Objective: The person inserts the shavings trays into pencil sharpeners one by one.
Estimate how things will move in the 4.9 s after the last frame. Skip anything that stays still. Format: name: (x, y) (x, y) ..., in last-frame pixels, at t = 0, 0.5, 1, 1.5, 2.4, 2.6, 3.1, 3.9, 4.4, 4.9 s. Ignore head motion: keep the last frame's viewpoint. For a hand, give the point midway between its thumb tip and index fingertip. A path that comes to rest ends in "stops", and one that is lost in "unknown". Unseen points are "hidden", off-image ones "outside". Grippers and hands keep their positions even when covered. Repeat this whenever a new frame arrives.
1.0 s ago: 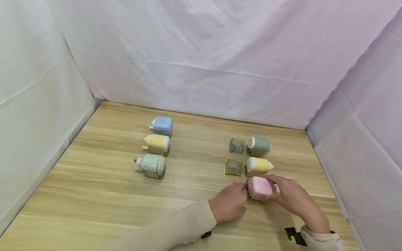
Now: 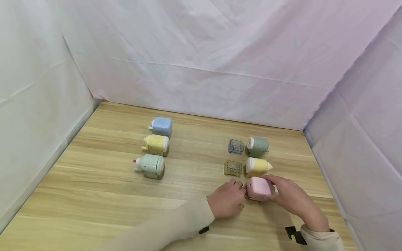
translucent yellow shavings tray: (233, 167) (233, 167) (233, 167) (235, 168) (234, 168) (234, 168) (237, 168) (241, 168) stops
left hand: (243, 201) (239, 180) (232, 165) (232, 167) (231, 168) (231, 168) (234, 168) (240, 168) (242, 168) (245, 169)
right hand: (265, 190) (273, 179) (270, 167) (272, 167) (263, 166) stops

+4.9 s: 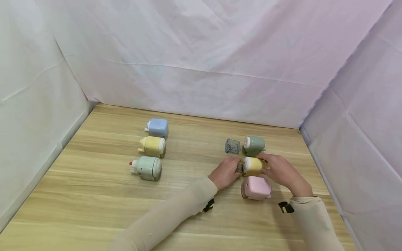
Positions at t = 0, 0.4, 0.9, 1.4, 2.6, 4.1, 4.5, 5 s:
left hand: (242, 168) (242, 167) (235, 166) (233, 175) (238, 178) (229, 161) (228, 146) (233, 141)
right hand: (258, 167) (258, 167) (258, 167) (258, 167) (258, 167) (257, 165) (259, 156) (261, 151)

